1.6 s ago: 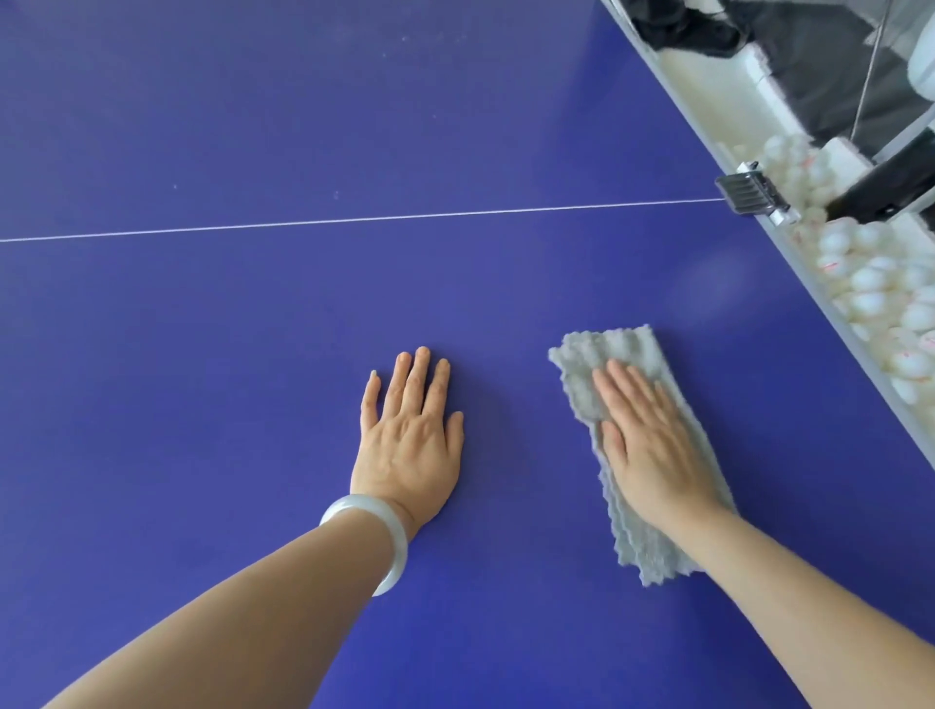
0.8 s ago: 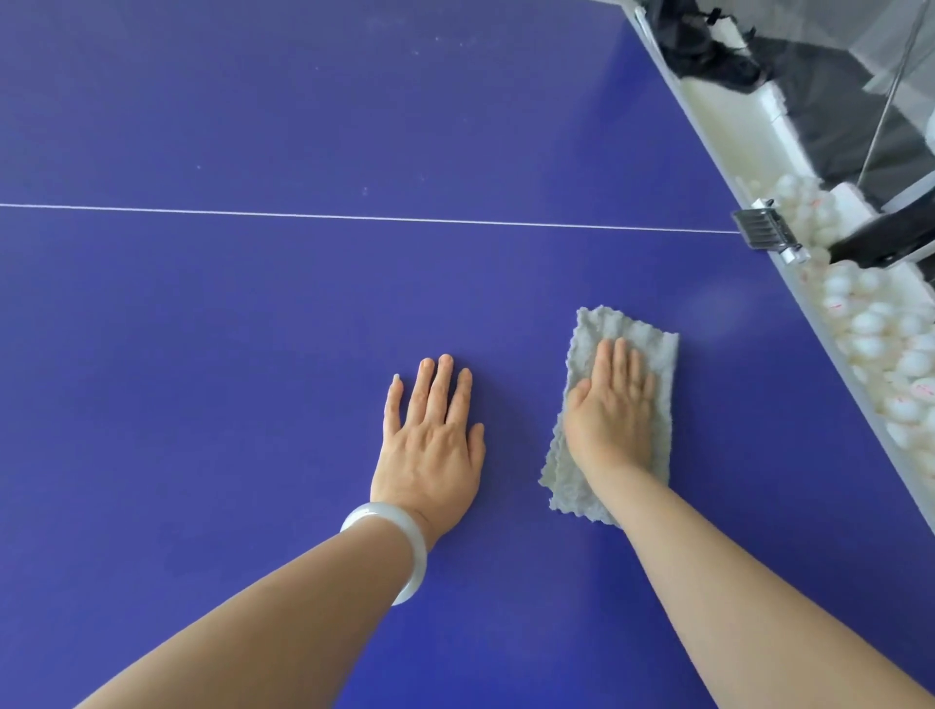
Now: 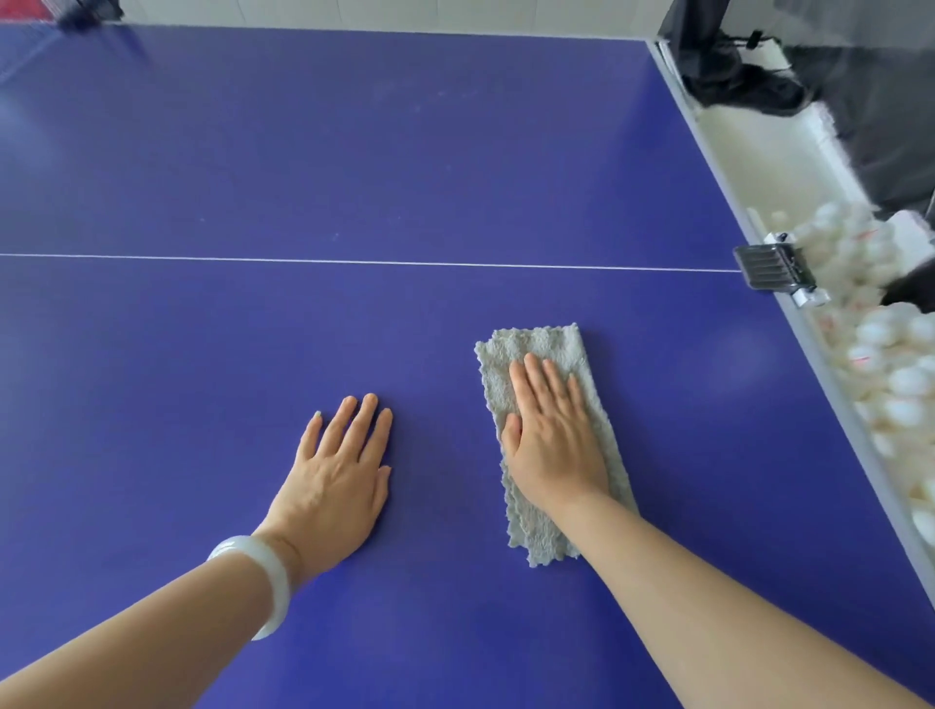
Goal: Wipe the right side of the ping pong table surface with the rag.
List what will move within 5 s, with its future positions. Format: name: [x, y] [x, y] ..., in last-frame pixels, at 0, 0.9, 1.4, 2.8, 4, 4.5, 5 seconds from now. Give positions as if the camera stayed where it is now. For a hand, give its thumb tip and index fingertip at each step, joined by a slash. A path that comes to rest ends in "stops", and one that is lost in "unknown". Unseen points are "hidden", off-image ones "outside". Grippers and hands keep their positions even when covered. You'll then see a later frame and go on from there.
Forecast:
gray cleaning rag: [554, 441] [504, 318] [584, 344] [670, 470] [813, 448] [794, 548] [794, 656]
left hand: [378, 462]/[373, 426] [442, 405]/[437, 361] [443, 404]/[439, 361] [448, 404]/[438, 365] [616, 480]/[609, 426] stops
right hand: [515, 411]/[522, 359] [473, 290]/[472, 257] [554, 319]/[551, 280] [633, 439]/[626, 392] [782, 412]/[801, 375] [756, 497]/[786, 455] [758, 595]/[795, 551]

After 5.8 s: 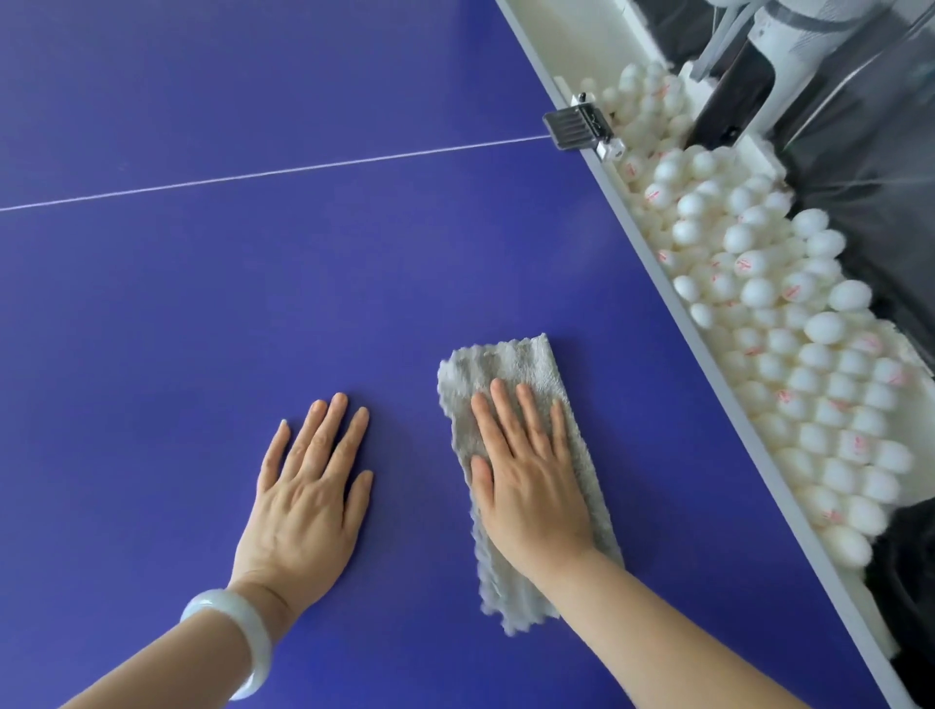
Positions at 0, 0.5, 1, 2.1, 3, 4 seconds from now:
gray cleaning rag: [527, 479] [478, 510] [540, 519] [693, 656] [697, 653] outside
left hand: [361, 470]/[355, 414] [353, 464]/[350, 413] [355, 466]/[353, 411] [360, 463]/[356, 405] [574, 641]/[576, 558] [571, 627]/[585, 560]
right hand: [482, 456]/[484, 400] [426, 490]/[432, 426] [493, 480]/[513, 420] [649, 608]/[666, 535] [656, 602]/[671, 529] outside/[609, 641]

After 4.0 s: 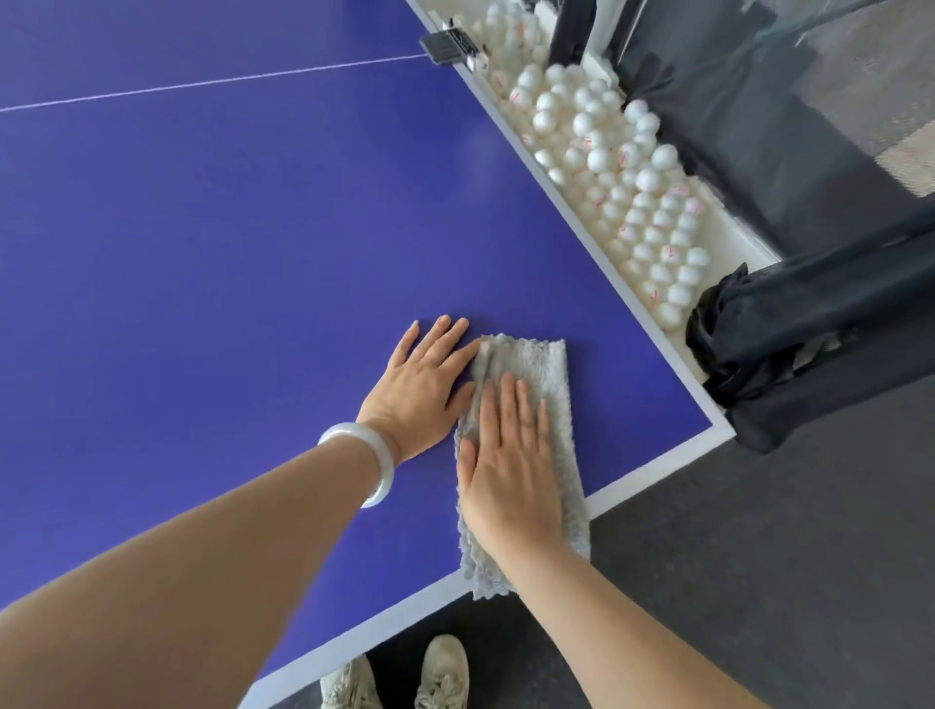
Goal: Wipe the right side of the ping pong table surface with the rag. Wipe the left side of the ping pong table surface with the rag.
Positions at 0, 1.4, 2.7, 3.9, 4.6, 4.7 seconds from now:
gray cleaning rag: [519, 463] [330, 395] outside hidden hidden hidden
left hand: [466, 375]/[474, 337] [96, 516]/[88, 458] outside unknown
right hand: [470, 434]/[497, 386] [281, 374]/[289, 320] outside unknown

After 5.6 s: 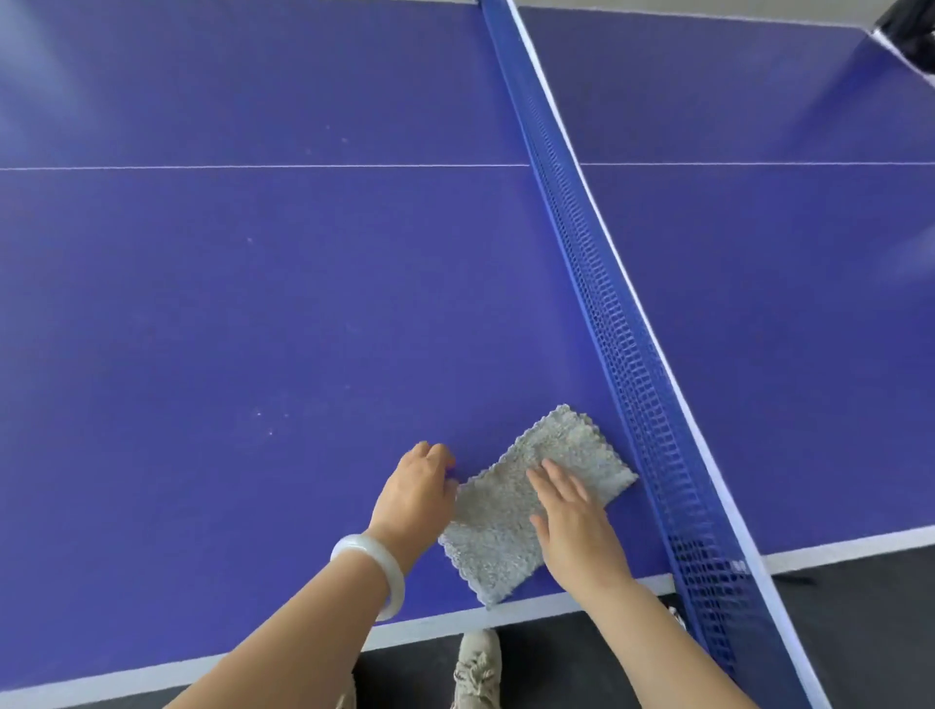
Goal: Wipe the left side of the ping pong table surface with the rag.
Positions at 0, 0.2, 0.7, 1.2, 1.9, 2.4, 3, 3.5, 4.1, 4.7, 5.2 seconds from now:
gray cleaning rag: [532, 500] [531, 505] [512, 540] [472, 542] [457, 533] [539, 530] [563, 446] [563, 357] [536, 337] [514, 348] [535, 318]
left hand: [447, 476]/[447, 465] [377, 480]/[377, 451] [373, 465]/[370, 429] [374, 463]/[372, 424] [355, 469]/[369, 417] [358, 465]/[370, 421] [391, 443]/[403, 403] [450, 372]/[438, 343] [451, 371]/[439, 345] [451, 373]/[438, 347] [452, 374]/[442, 361]
right hand: [535, 502]/[530, 460] [537, 481]/[557, 456] [482, 503]/[504, 459] [456, 495]/[482, 458] [443, 491]/[451, 448] [521, 487]/[543, 445] [543, 412]/[553, 376] [547, 325]/[564, 296] [516, 308]/[528, 277] [494, 318]/[506, 288] [518, 287]/[536, 257]

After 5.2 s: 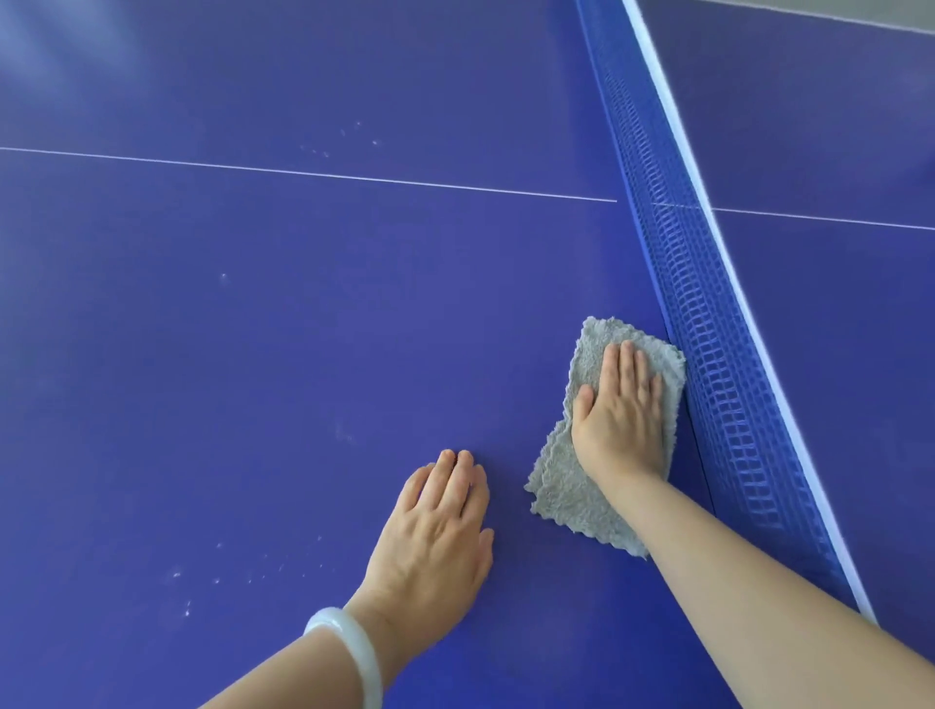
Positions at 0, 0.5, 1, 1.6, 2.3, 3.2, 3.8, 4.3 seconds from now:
gray cleaning rag: [611, 436] [613, 381] [614, 288] [601, 296] [544, 480] [583, 571] [609, 666] [579, 674]
left hand: [480, 530]/[468, 491] [453, 356]/[436, 319] [454, 357]/[437, 321] [453, 353]/[436, 311] [453, 355]/[436, 310] [480, 531]/[479, 466] stops
right hand: [591, 386]/[622, 344] [592, 337]/[613, 296] [588, 255]/[598, 221] [576, 260]/[586, 227] [514, 437]/[522, 384] [550, 519]/[558, 457] [560, 615]/[556, 539] [531, 622]/[528, 546]

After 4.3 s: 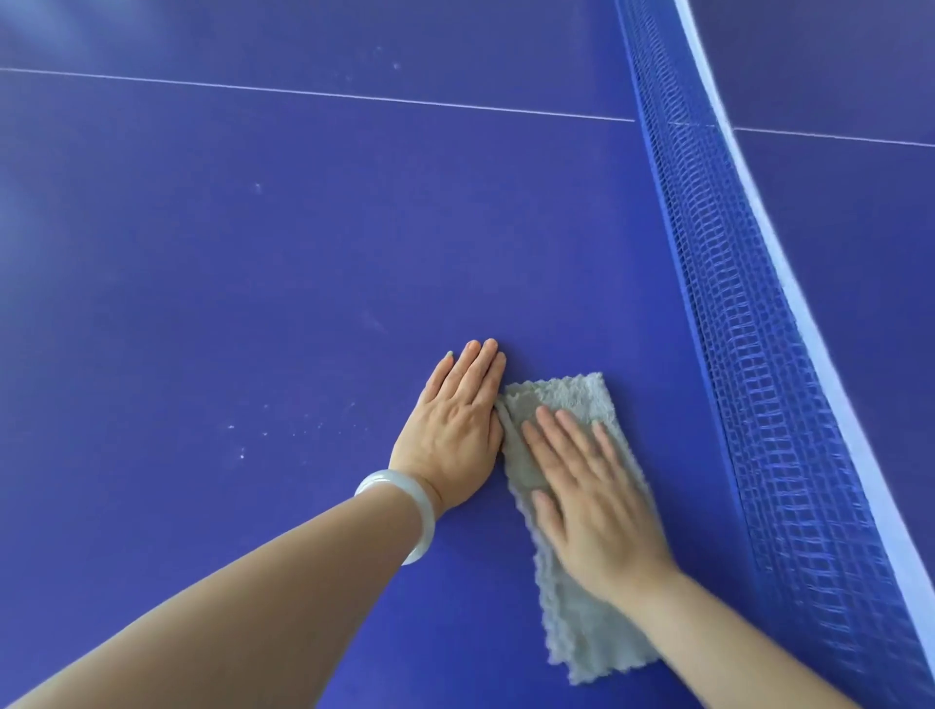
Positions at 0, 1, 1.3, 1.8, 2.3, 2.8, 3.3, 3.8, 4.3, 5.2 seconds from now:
gray cleaning rag: [583, 523] [488, 525] [490, 519] [360, 530] [369, 611] [414, 652] [388, 632] [266, 521] [272, 479] [279, 350]
left hand: [494, 399]/[495, 346] [446, 386]/[465, 344] [531, 473]/[509, 418] [393, 480]/[364, 421] [406, 559]/[383, 491] [468, 603]/[432, 529] [435, 583]/[401, 509] [298, 467]/[257, 414] [307, 429]/[290, 371] [314, 318]/[311, 271]
right hand: [540, 484]/[538, 423] [474, 456]/[469, 406] [571, 380]/[591, 338] [525, 402]/[543, 351] [490, 461]/[507, 407] [458, 477]/[504, 410] [468, 463]/[495, 410] [464, 466]/[496, 413] [485, 464]/[498, 419] [487, 322]/[528, 293]

